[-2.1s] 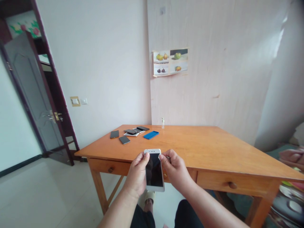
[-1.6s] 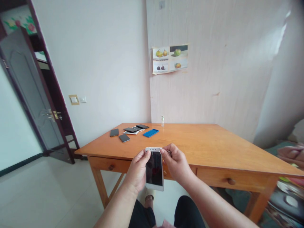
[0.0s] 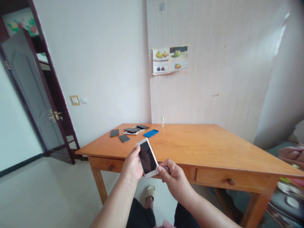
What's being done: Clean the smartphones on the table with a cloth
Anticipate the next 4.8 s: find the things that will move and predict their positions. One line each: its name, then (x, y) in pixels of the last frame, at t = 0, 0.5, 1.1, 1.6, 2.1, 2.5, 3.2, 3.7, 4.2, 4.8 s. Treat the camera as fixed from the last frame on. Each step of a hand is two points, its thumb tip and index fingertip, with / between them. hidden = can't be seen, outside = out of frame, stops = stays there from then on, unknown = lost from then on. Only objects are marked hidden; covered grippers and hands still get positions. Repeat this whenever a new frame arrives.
white smartphone: (147, 158) (149, 154) (157, 156) (158, 175) (156, 161) (158, 161) (156, 163) (157, 163) (158, 164) (160, 164)
small grey-white cleaning cloth: (164, 169) (166, 163) (172, 157) (170, 164) (169, 157) (173, 155) (170, 157) (172, 155) stops
left hand: (141, 145)/(143, 145) (140, 143)/(141, 145) (147, 152)/(145, 147) (160, 170)/(165, 168) (158, 162)/(161, 160) (158, 163)/(161, 160) (158, 165)/(161, 162) (159, 166)/(161, 161) (156, 162)/(157, 158) (160, 163)/(162, 161)
right hand: (159, 167)/(161, 173) (162, 161)/(161, 167) (172, 152)/(173, 158) (165, 165)/(168, 170) (170, 153)/(171, 159) (170, 152)/(170, 158) (167, 154)/(167, 159) (169, 154)/(170, 160) (172, 152)/(173, 159) (169, 153)/(169, 157)

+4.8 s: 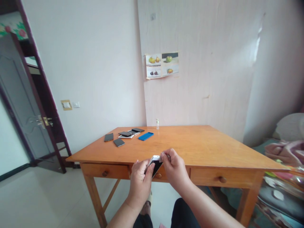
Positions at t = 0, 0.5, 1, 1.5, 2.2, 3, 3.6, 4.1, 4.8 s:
white smartphone: (153, 166) (155, 165) (152, 169) (148, 166) (152, 172) (155, 175) (147, 160) (151, 152) (155, 154)
small grey-white cleaning cloth: (166, 156) (165, 156) (163, 163) (160, 171) (162, 170) (162, 156) (158, 177) (164, 157) (167, 151)
left hand: (154, 165)/(155, 163) (154, 166)/(156, 163) (150, 160)/(152, 156) (145, 156)/(147, 158) (148, 158)/(151, 162) (152, 158)/(155, 158) (142, 151)/(144, 153) (144, 151)/(144, 152) (153, 165)/(150, 150)
right hand: (162, 154)/(162, 158) (162, 154)/(163, 158) (166, 151)/(166, 157) (156, 168)/(157, 174) (157, 168)/(162, 174) (160, 156)/(164, 163) (156, 176)/(157, 181) (163, 152)/(165, 159) (165, 147)/(169, 152)

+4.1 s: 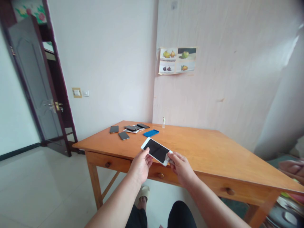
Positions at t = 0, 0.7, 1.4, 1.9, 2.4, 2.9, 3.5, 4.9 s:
white smartphone: (156, 151) (159, 152) (155, 141) (156, 141) (156, 140) stops
small grey-white cleaning cloth: (170, 158) (173, 152) (167, 138) (163, 138) (161, 137) (158, 133) (157, 133) (159, 133)
left hand: (149, 148)/(149, 150) (157, 164)/(154, 148) (158, 146)/(150, 144) (161, 147)/(153, 145) (160, 138)/(155, 139) (156, 131)/(156, 134) (153, 131)/(153, 132) (158, 133)/(156, 133)
right hand: (169, 153)/(171, 160) (171, 147)/(174, 153) (167, 136)/(167, 137) (161, 135)/(162, 138) (159, 136)/(160, 138) (163, 133)/(164, 135) (165, 132)/(164, 134) (159, 134)/(158, 134)

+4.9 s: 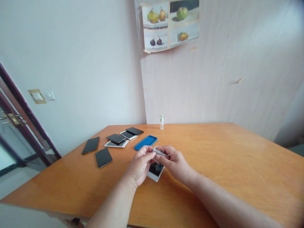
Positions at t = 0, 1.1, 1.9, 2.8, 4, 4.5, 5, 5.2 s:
white smartphone: (157, 167) (157, 164) (160, 161) (161, 161) (162, 161) stops
small grey-white cleaning cloth: (159, 152) (164, 159) (166, 155) hidden hidden hidden hidden (159, 165)
left hand: (157, 152)/(154, 152) (159, 178)/(151, 158) (160, 173)/(153, 155) (160, 171)/(151, 149) (163, 176)/(152, 151) (160, 173)/(153, 154) (158, 173)/(154, 157) (158, 172)/(154, 158)
right hand: (158, 155)/(157, 152) (162, 160)/(162, 163) (168, 155)/(165, 157) (156, 166)/(152, 162) (168, 156)/(167, 151) (169, 159)/(167, 153) (170, 165)/(166, 158) (165, 173)/(160, 165)

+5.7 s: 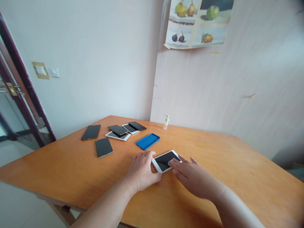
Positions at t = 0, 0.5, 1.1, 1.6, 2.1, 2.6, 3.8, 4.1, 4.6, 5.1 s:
small grey-white cleaning cloth: (171, 163) (175, 161) hidden hidden hidden hidden hidden hidden hidden (166, 167)
left hand: (158, 173)/(156, 158) (158, 174)/(156, 157) (159, 174)/(156, 156) (159, 173)/(156, 156) (159, 173)/(156, 156) (158, 172)/(155, 153) (160, 173)/(154, 150) (161, 173)/(155, 152) (162, 173)/(156, 153) (163, 175)/(157, 157)
right hand: (176, 172)/(168, 165) (177, 170)/(169, 166) (172, 167)/(168, 165) (169, 165)/(164, 165) (166, 165)/(159, 163) (161, 164)/(154, 158) (170, 163)/(165, 158) (162, 173)/(155, 162) (167, 174)/(160, 170) (172, 173)/(164, 169)

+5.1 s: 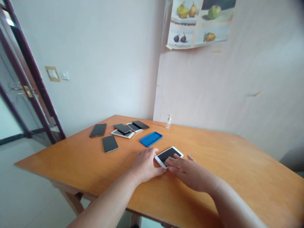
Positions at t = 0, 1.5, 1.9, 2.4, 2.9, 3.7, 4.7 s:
right hand: (173, 168)/(166, 165) (175, 158)/(171, 153) (170, 159)/(165, 154) (168, 155)/(166, 151) (169, 154)/(167, 150) (168, 165)/(164, 159) (177, 165)/(173, 159)

